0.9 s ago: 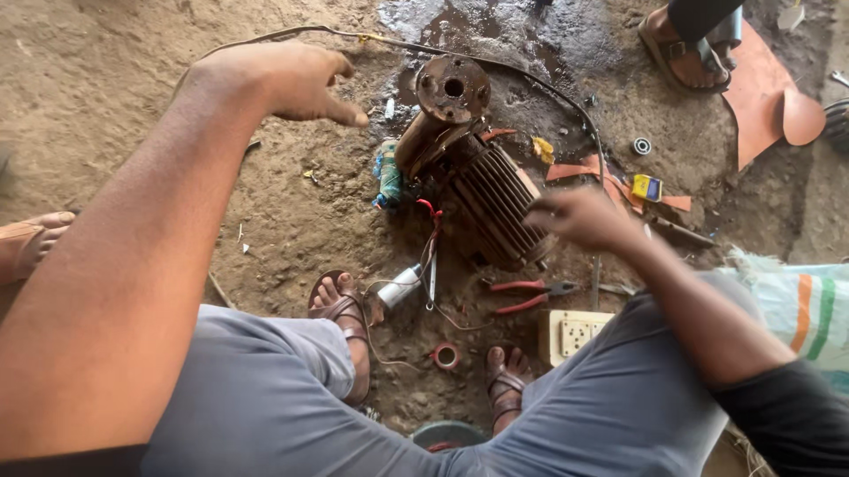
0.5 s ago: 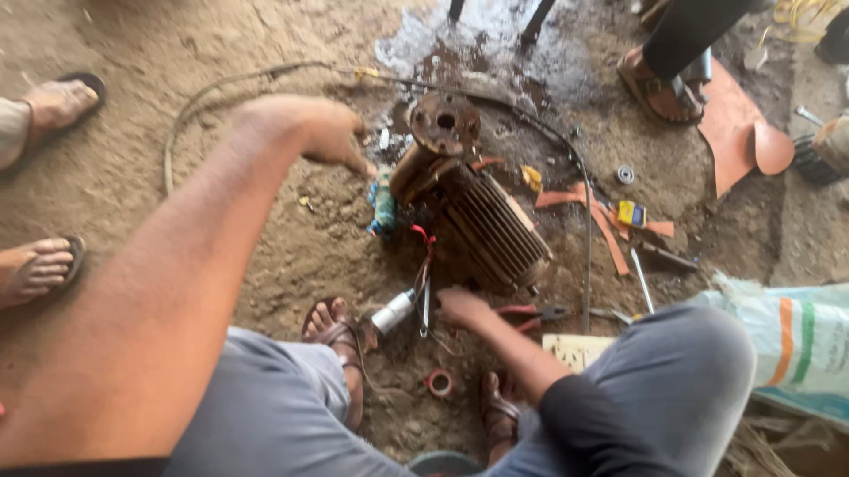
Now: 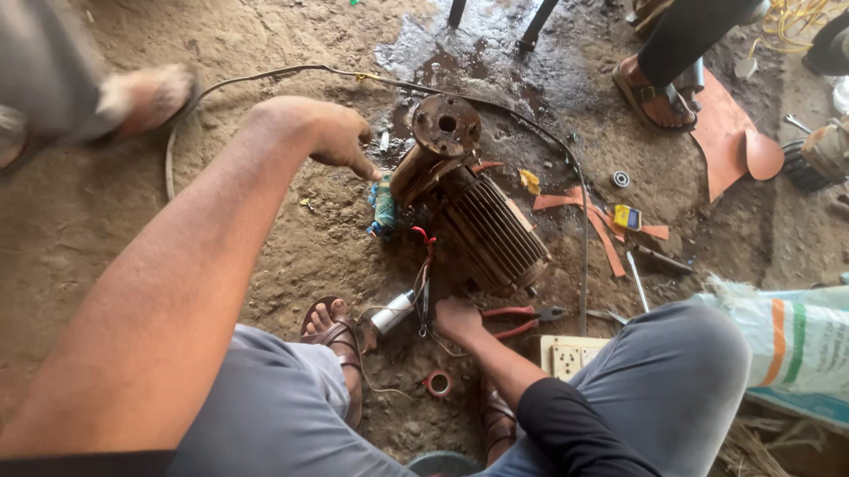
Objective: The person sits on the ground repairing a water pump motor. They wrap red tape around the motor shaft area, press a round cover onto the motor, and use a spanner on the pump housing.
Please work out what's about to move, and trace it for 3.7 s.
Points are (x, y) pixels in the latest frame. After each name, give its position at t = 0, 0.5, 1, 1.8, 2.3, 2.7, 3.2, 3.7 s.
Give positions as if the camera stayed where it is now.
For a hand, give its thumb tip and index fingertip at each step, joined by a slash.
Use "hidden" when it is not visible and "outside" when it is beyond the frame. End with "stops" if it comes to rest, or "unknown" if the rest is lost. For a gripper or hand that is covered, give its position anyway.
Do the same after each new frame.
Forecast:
silver ring spanner: (424, 303) (424, 303) (424, 303) (428, 293) (547, 257) (563, 238) (550, 221) (523, 261)
left hand: (375, 184)/(364, 134) (429, 184)/(406, 144) (463, 190)/(444, 148) (447, 178)/(421, 138) (454, 139)/(455, 176) (440, 130)/(463, 137) (445, 134)/(462, 142) (452, 138)/(462, 142)
right hand: (435, 322)/(445, 318) (455, 357)/(454, 354) (423, 369)/(426, 369) (420, 318)/(437, 312) (578, 276)/(578, 280) (591, 281)/(572, 275) (566, 268)/(546, 270) (526, 304)/(535, 295)

